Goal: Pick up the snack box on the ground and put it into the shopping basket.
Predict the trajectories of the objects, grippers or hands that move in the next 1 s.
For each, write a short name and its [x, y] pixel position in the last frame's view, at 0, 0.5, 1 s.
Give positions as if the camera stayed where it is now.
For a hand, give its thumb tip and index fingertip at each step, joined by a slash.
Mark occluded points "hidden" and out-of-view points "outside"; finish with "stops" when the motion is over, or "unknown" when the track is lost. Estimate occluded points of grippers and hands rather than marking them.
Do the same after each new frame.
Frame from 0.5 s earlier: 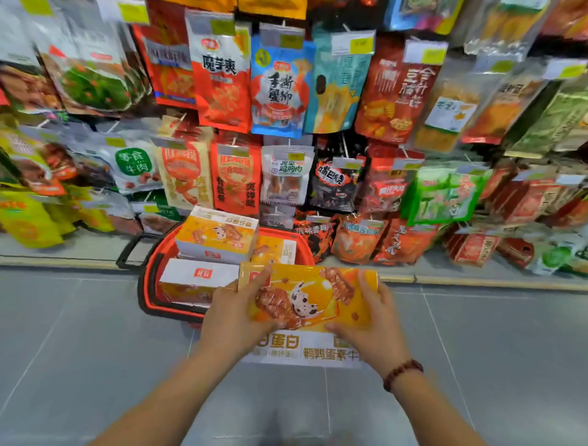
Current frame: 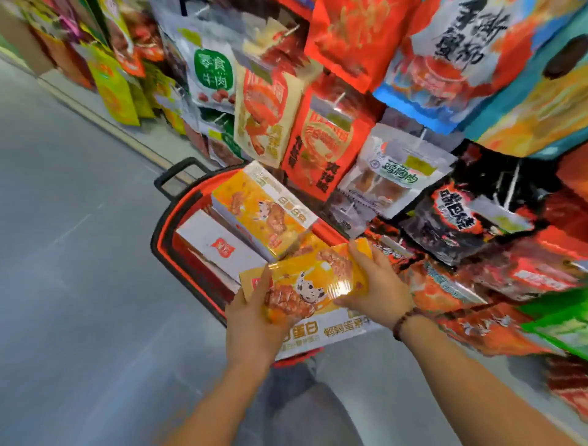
yellow and white snack box: [312, 296] [305, 274] [307, 276]
left hand: [300, 312]/[265, 266] [307, 297]/[270, 274] [310, 299]/[271, 275]
right hand: [334, 299]/[351, 237] [316, 266]/[306, 225] [320, 256]/[315, 227]

